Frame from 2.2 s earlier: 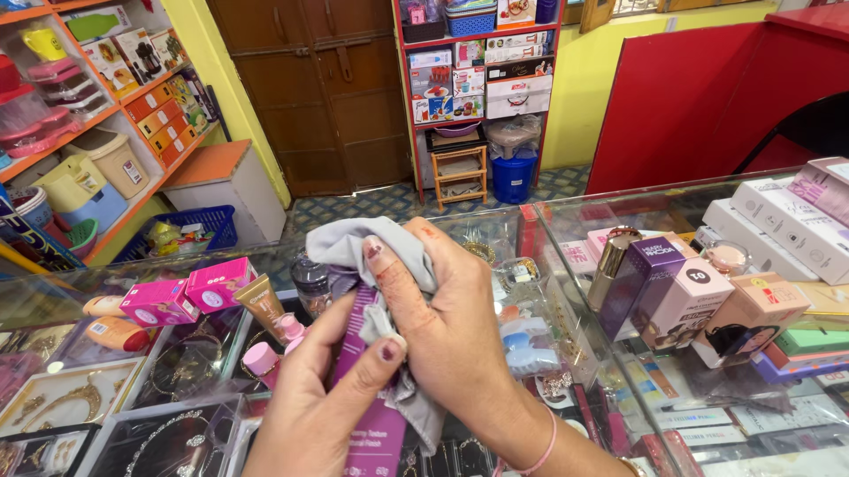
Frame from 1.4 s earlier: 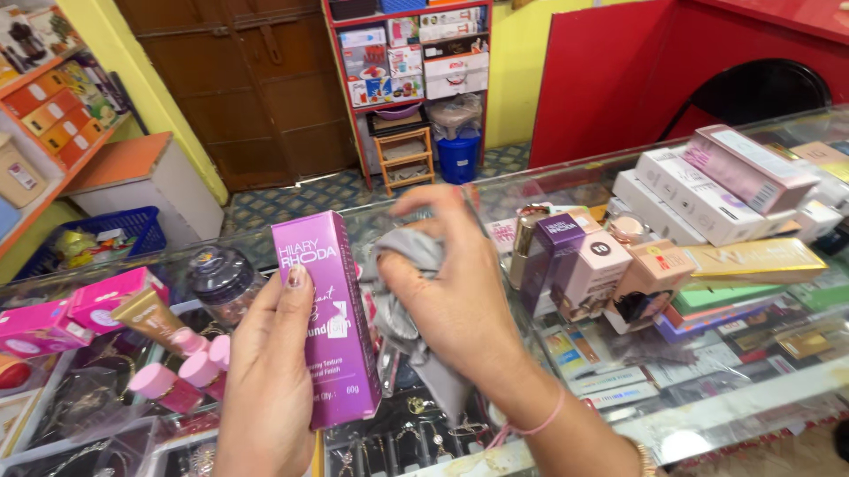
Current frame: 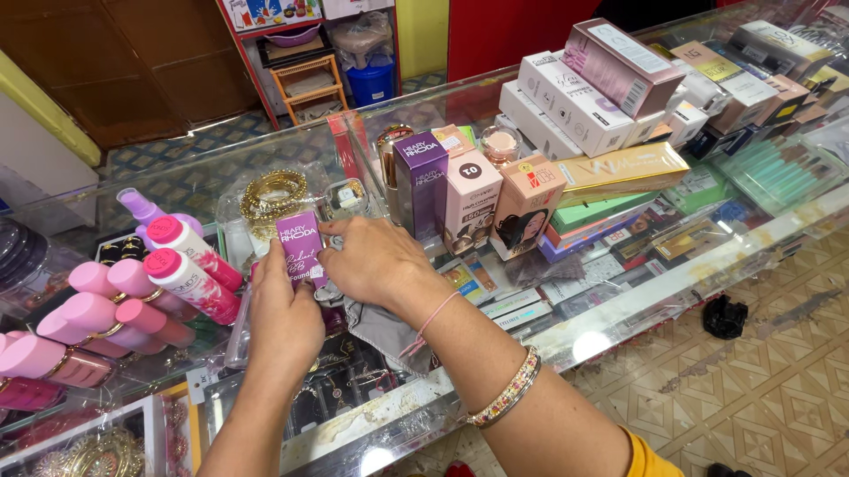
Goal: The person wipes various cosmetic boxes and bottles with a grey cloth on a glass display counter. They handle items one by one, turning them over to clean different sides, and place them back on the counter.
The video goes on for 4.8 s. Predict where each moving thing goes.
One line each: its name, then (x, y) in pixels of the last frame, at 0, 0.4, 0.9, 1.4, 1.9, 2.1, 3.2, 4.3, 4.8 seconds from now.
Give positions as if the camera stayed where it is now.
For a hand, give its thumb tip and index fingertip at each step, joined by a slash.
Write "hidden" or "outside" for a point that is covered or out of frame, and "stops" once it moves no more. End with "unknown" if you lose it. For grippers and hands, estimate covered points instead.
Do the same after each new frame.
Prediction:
grey cloth: (382, 325) (364, 317) (211, 205) outside outside outside outside outside outside
purple foundation box: (304, 258) (305, 272) (316, 273) (328, 275) stops
left hand: (301, 286)/(274, 235) (295, 295)/(267, 230) (207, 268)/(138, 159) outside outside outside outside outside outside
right hand: (322, 255)/(324, 229) (309, 230)/(318, 204) (138, 193)/(178, 98) outside outside outside outside outside outside

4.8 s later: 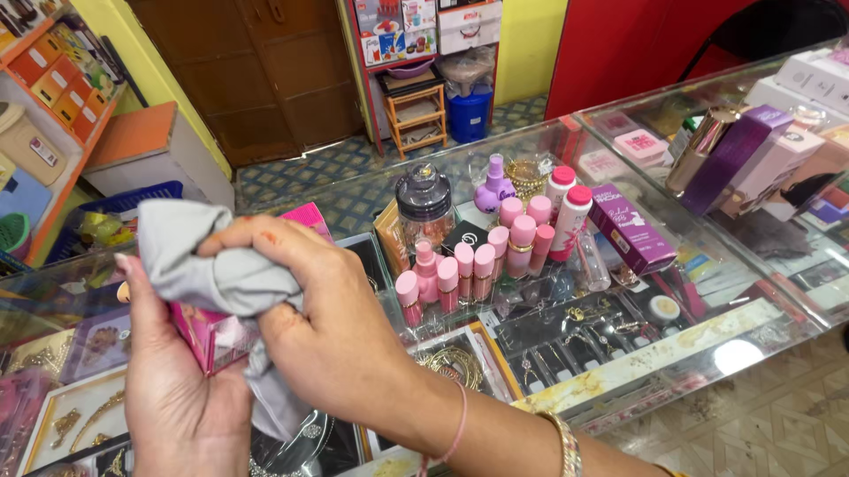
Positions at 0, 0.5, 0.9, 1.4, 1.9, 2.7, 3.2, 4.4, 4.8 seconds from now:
grey cloth: (219, 272) (282, 259) (219, 273) (252, 239) (219, 322) (308, 277) (331, 290) (285, 231) (207, 232)
bright pink cosmetic box: (212, 334) (218, 312) (172, 307) (245, 330) (150, 326) (214, 289) (322, 276) hidden (343, 299)
bright pink cosmetic box: (308, 223) (308, 223) (308, 223) (308, 223) (308, 223) (308, 223) (308, 223) (261, 223) (234, 223)
left hand: (122, 263)/(178, 228) (132, 274)/(214, 248) (135, 281)/(212, 241) (155, 298)/(246, 281) (70, 322)/(170, 272) (178, 275)/(210, 262) (341, 293)/(325, 275) (270, 254)/(240, 222) (194, 250)/(217, 221)
right hand: (285, 304)/(202, 241) (298, 268)/(277, 199) (209, 337)/(206, 251) (261, 246)/(242, 232) (246, 346)/(212, 325) (308, 281)/(303, 263) (342, 307)/(347, 282) (288, 259)/(286, 217) (225, 281)/(201, 231)

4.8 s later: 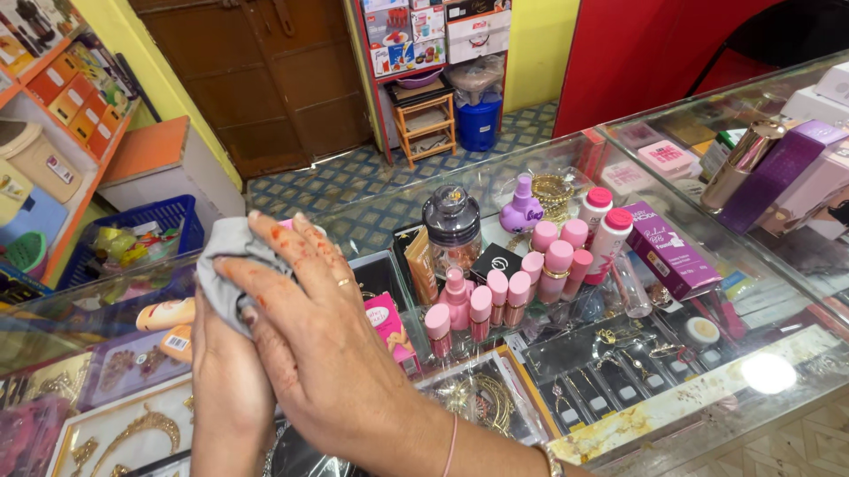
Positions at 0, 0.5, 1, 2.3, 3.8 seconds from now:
grey cloth: (236, 268) (215, 308) (239, 317) (289, 370) (341, 426)
bright pink cosmetic box: (263, 251) (197, 275) (185, 324) (221, 363) (189, 330)
left hand: (217, 281)/(239, 247) (101, 306)/(186, 256) (176, 292)/(227, 265) (196, 305)/(220, 265) (156, 310)/(133, 293)
right hand: (256, 319)/(231, 267) (256, 371)/(216, 336) (264, 347)/(240, 290) (285, 341)/(281, 262) (315, 346)/(287, 353)

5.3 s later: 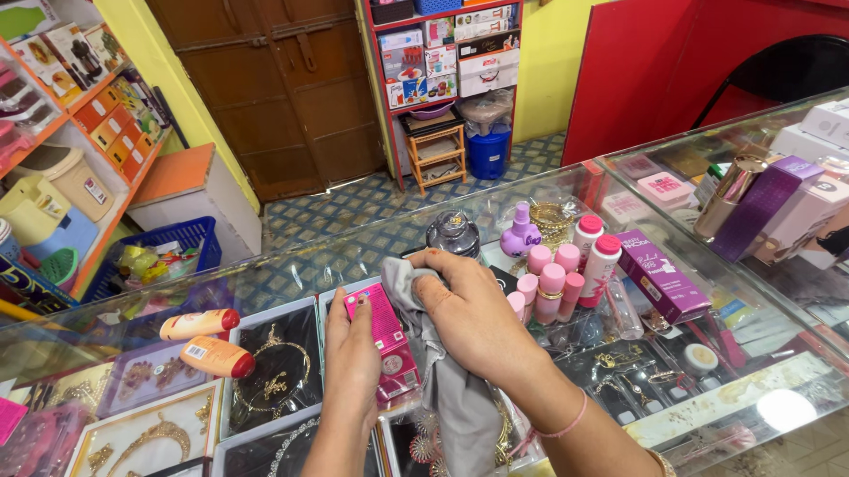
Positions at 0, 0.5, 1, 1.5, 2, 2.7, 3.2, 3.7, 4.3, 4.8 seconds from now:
grey cloth: (438, 358) (378, 348) (188, 432) outside outside (48, 371) (167, 417) (247, 425) (203, 399) (233, 419)
bright pink cosmetic box: hidden outside outside outside outside (87, 410) (152, 413) (214, 417) (216, 410) (217, 405)
left hand: (360, 302)/(343, 290) (304, 305)/(296, 276) (82, 393)/(39, 354) (14, 411)/outside (43, 409)/outside (137, 423)/(59, 351) (236, 422)/(151, 360) (251, 438)/(160, 355) (266, 432)/(159, 364) (260, 423)/(176, 360)
right hand: (420, 279)/(405, 272) (360, 284)/(343, 273) (163, 382)/(148, 363) outside (8, 434)/(4, 407) (64, 379)/(48, 350) (188, 427)/(166, 385) (223, 376)/(210, 356) (249, 434)/(210, 407) (271, 436)/(233, 429)

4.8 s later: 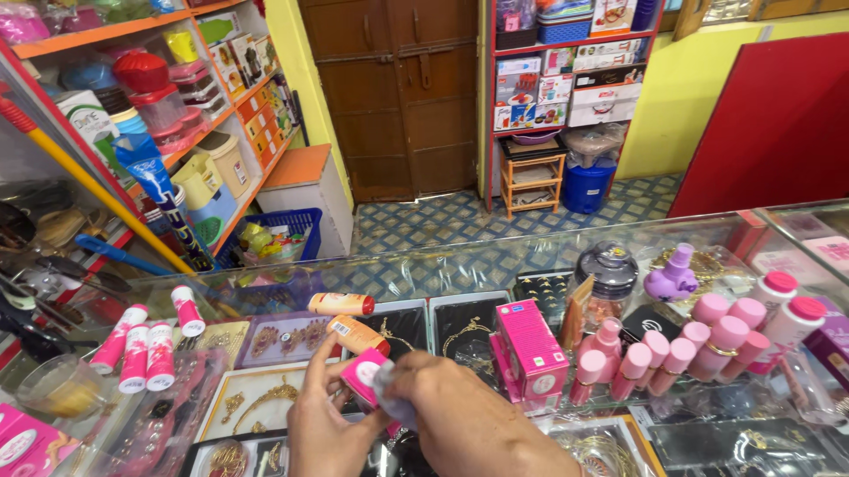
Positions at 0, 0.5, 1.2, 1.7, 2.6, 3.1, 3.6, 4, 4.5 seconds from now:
grey cloth: (393, 395) (358, 367) (395, 377) (409, 387) (448, 375) hidden hidden hidden hidden
bright pink cosmetic box: (369, 379) (338, 382) (348, 401) (319, 387) (414, 340) (452, 355) (455, 373) stops
left hand: (396, 405)/(330, 331) (344, 361)/(354, 343) (395, 396)/(322, 387) (309, 370)/(267, 362) (428, 345)/(397, 301) (463, 377)/(443, 307) (439, 383)/(407, 317) (236, 418)/(170, 375) (112, 431)/outside
right hand: (426, 419)/(390, 404) (365, 389)/(355, 333) (411, 356)/(381, 358) (436, 356)/(400, 355) (447, 384)/(447, 336) (481, 381)/(470, 343) (469, 387)/(458, 345) (321, 433)/(314, 393) (203, 465)/(188, 428)

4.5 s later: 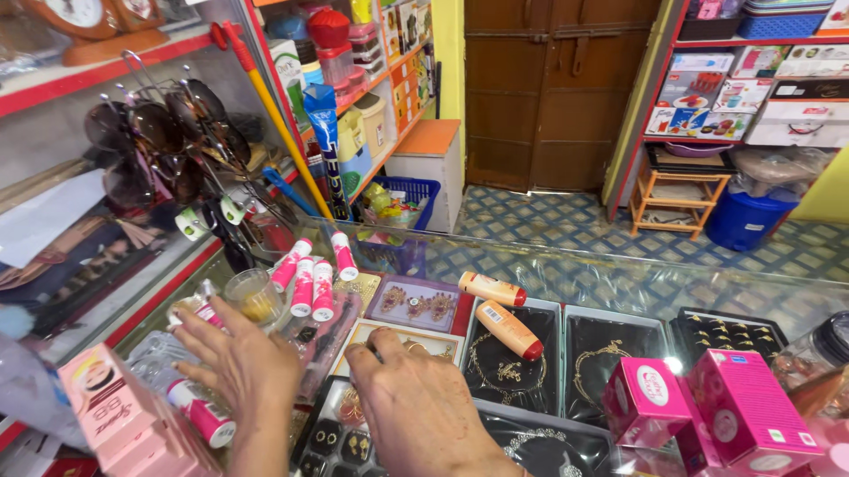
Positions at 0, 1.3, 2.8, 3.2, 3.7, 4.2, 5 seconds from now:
grey cloth: hidden (391, 325) (505, 379) (539, 377) (532, 369) (560, 387) (605, 371)
bright pink cosmetic box: (203, 318) (325, 340) (499, 413) (503, 404) (482, 390) (473, 369) (530, 395)
left hand: (279, 337)/(205, 297) (330, 367)/(306, 313) (533, 423)/(455, 326) (522, 426)/(473, 348) (466, 373)/(474, 355) (449, 348)/(480, 332) (488, 356)/(522, 345)
right hand: (375, 397)/(365, 359) (392, 341)/(391, 312) (525, 403)/(512, 372) (544, 372)/(540, 354) (545, 417)/(533, 346) (557, 406)/(553, 350) (602, 388)/(592, 333)

